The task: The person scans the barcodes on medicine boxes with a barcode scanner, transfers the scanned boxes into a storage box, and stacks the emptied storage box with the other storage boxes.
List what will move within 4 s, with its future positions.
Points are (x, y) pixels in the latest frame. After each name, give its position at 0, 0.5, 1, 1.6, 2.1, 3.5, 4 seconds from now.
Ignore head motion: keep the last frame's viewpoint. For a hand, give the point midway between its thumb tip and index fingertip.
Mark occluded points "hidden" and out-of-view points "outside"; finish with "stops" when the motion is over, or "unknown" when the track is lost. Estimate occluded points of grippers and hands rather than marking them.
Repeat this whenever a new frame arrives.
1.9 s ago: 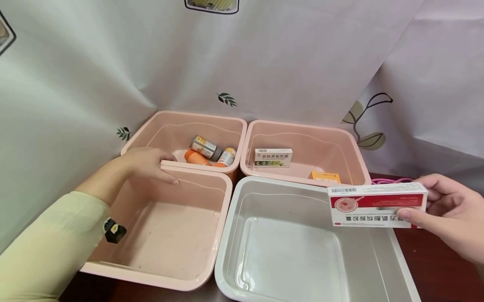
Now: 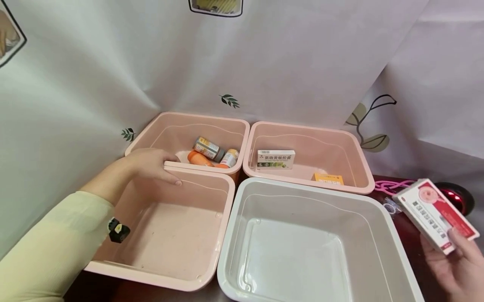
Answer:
red and white medicine box: (436, 216) (399, 148) (352, 135) (313, 174) stops
left hand: (175, 176) (175, 176) (175, 176) (175, 176) (175, 176) (263, 191) unknown
right hand: (452, 218) (421, 151) (369, 133) (352, 133) (361, 150) (365, 218) unknown

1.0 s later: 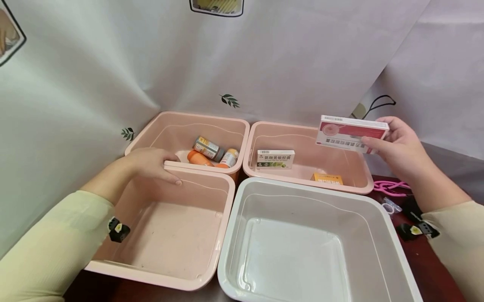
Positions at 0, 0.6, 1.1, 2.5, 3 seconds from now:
red and white medicine box: (352, 135) (312, 174) stops
left hand: (175, 175) (175, 176) (175, 175) (263, 190) unknown
right hand: (368, 133) (352, 133) (360, 151) (365, 218) unknown

